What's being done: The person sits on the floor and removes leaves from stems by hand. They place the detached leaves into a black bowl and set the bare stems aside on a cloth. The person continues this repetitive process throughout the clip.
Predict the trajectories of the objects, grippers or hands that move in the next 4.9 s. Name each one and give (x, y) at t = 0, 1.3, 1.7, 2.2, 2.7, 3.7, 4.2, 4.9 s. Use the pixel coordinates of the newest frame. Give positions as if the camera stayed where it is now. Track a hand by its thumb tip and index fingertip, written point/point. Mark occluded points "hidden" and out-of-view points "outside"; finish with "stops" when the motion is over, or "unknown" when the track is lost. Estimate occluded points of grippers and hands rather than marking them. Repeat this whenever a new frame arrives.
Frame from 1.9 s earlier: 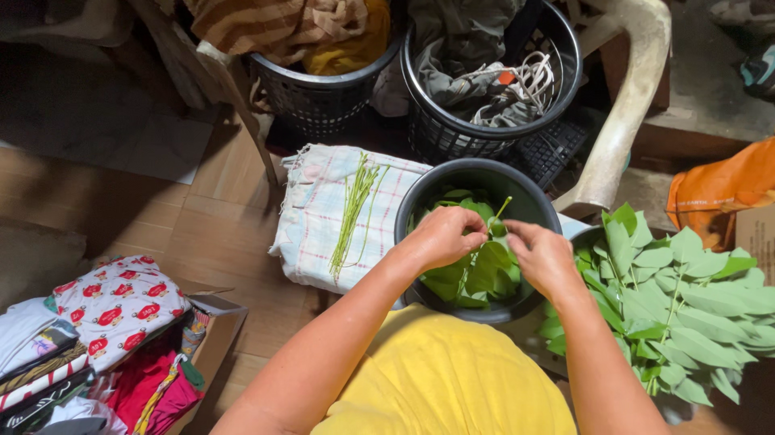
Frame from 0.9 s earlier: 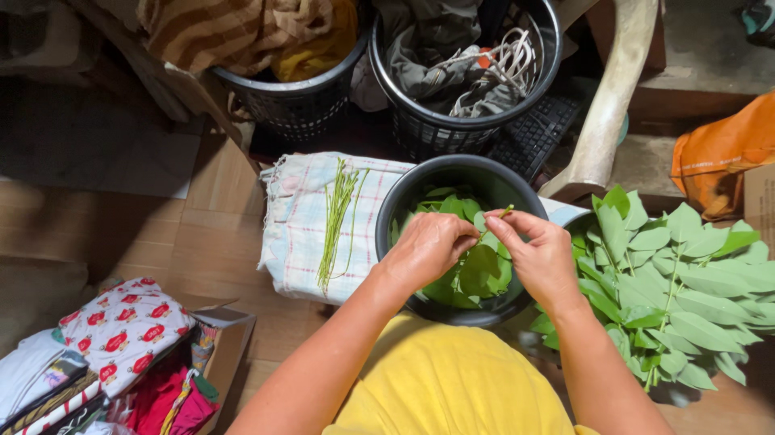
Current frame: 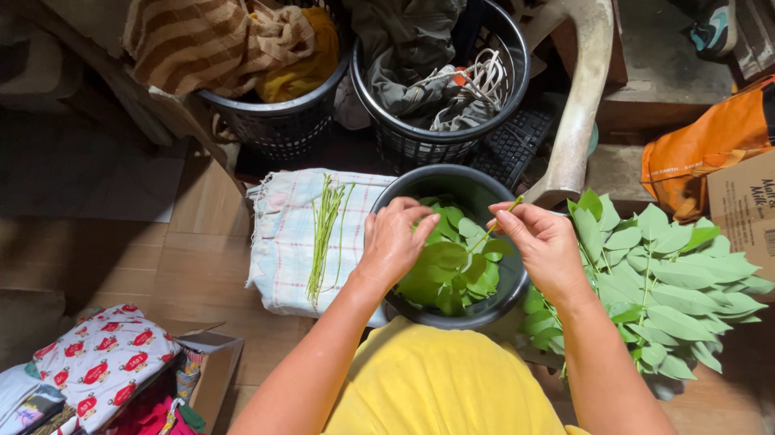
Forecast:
green leafy stem: (476, 245) (453, 247) (462, 243) (460, 247) (470, 253) (462, 247) (463, 249) (432, 231)
left hand: (435, 218)/(430, 214) (453, 245)/(450, 241) (455, 254)/(457, 245) (452, 249)/(454, 251) (416, 243)/(424, 222) (455, 258)/(452, 258) (451, 262)/(449, 260) (430, 238)/(430, 235)
right hand: (501, 214)/(491, 212) (480, 237)/(480, 232) (469, 236)/(468, 231) (465, 235)/(467, 228) (483, 230)/(482, 223) (467, 251)/(470, 248) (486, 231)/(490, 232) (490, 268)/(497, 246)

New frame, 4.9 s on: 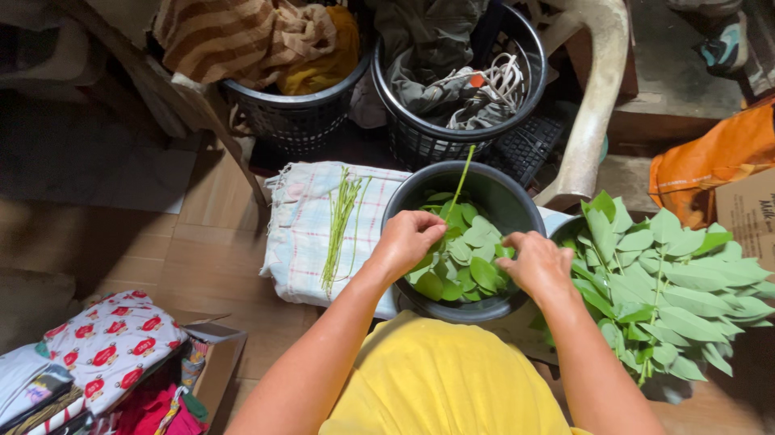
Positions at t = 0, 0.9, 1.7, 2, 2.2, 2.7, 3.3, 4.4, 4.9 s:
green leafy stem: (444, 221) (466, 236) (475, 231) (478, 226) (484, 225) (492, 222) (490, 221) stops
left hand: (442, 228)/(442, 226) (463, 238)/(457, 237) (465, 243)/(465, 235) (464, 237)/(464, 239) (454, 231)/(454, 235) (470, 253)/(470, 241) (463, 245)/(463, 244) (470, 247)/(468, 243) (468, 249)/(466, 243)
right hand: (500, 262)/(507, 241) (468, 246)/(472, 243) (478, 231)/(479, 226) (478, 227)/(479, 221) (481, 227)/(482, 223) (490, 219)/(494, 213) (488, 219)/(491, 215) (482, 242)/(483, 240) (479, 244)/(480, 243)

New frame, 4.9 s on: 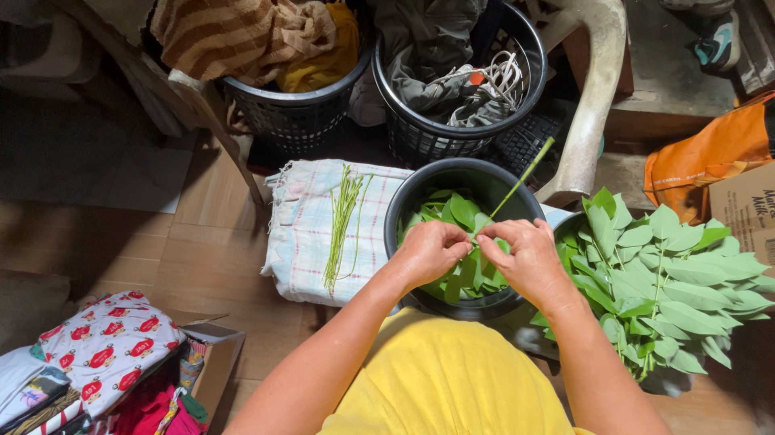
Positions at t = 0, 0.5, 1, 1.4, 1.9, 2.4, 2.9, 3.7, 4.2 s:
green leafy stem: (487, 221) (480, 211) (477, 212) (477, 205) (480, 204) (495, 205) (494, 207) (498, 218) (534, 195)
right hand: (480, 242)/(481, 240) (496, 237)/(496, 237) (470, 251)/(471, 246) (468, 248)/(472, 242) (480, 239)/(480, 237) (483, 224)/(480, 217) (479, 229)/(480, 220) (483, 227)/(486, 221) (515, 210)/(516, 203)

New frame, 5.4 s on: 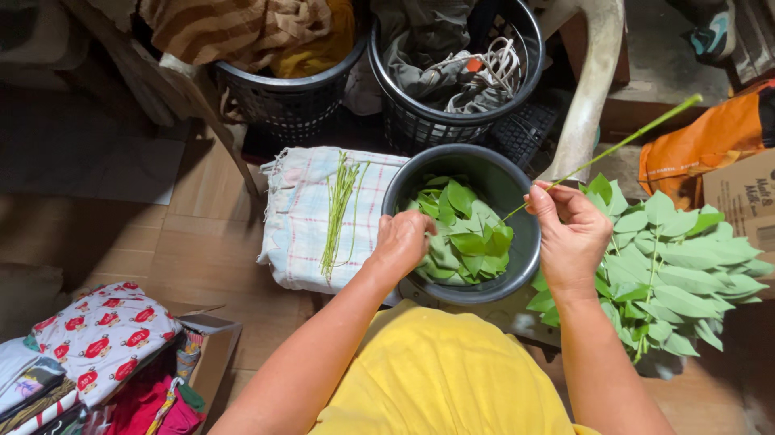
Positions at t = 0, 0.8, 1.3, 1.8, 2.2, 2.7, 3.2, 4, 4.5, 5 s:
green leafy stem: (564, 179) (559, 177) (557, 177) (526, 205) (576, 195) (565, 205) (555, 207) (540, 224) (596, 204) (457, 188)
left hand: (422, 238)/(430, 234) (468, 243)/(468, 236) (461, 244)/(461, 241) (446, 234)/(442, 236) (437, 247)/(455, 226) (471, 234)/(463, 230) (457, 229)/(459, 232) (456, 238)/(452, 239) (452, 250)/(459, 236) (444, 233)/(447, 227)
right hand: (537, 190)/(538, 186) (526, 189)/(525, 186) (526, 191)/(525, 188) (502, 215)/(503, 212) (532, 202)/(534, 200) (535, 204)/(532, 204) (519, 210)/(517, 209) (506, 228)/(506, 225) (553, 215)/(564, 206) (450, 219)/(448, 206)

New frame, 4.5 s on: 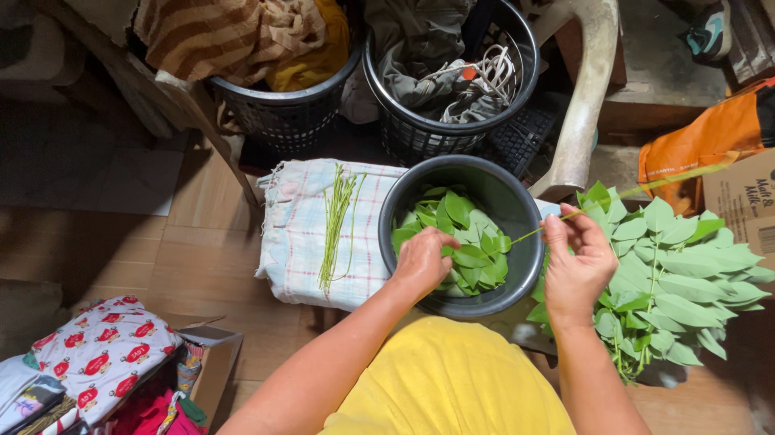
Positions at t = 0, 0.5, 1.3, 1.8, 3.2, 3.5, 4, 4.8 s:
green leafy stem: (593, 208) (455, 194) (347, 212) hidden hidden hidden hidden hidden
green leafy stem: hidden hidden hidden (636, 304) (584, 271) (532, 253) (522, 217) (508, 210)
left hand: (451, 256)/(458, 241) (443, 239)/(446, 233) (358, 254)/(341, 226) (434, 219)/(441, 188) (492, 258)/(533, 218) (491, 239)/(516, 209) (481, 234)/(491, 217) (498, 216)/(495, 203)
right hand: (551, 220)/(561, 210) (449, 225)/(446, 212) (471, 261)/(471, 252) (648, 285)/(652, 290) (590, 261)/(590, 250) (531, 234)/(520, 237) (604, 203)/(593, 186) (564, 183)/(557, 186)

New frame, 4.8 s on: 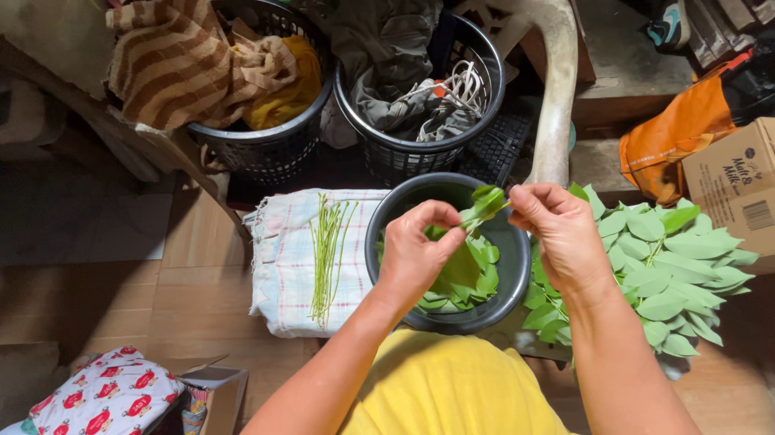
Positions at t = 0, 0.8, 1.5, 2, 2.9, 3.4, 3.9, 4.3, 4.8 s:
green leafy stem: (470, 226) (457, 251) (457, 247) (452, 253) (453, 266) (459, 262) (456, 272) (448, 270) (436, 265)
left hand: (460, 233)/(455, 221) (479, 229)/(476, 203) (461, 234)/(459, 224) (453, 240)/(451, 248) (470, 252)/(452, 202) (467, 260)/(459, 256) (463, 265)/(459, 274) (459, 261)/(456, 264) (448, 258)/(443, 253)
right hand: (520, 194)/(515, 196) (483, 205)/(484, 208) (472, 214)/(470, 211) (471, 223)/(470, 218) (496, 203)/(493, 202) (507, 190)/(493, 197) (487, 246)/(470, 219) (492, 235)/(489, 227) (483, 234)/(490, 224)

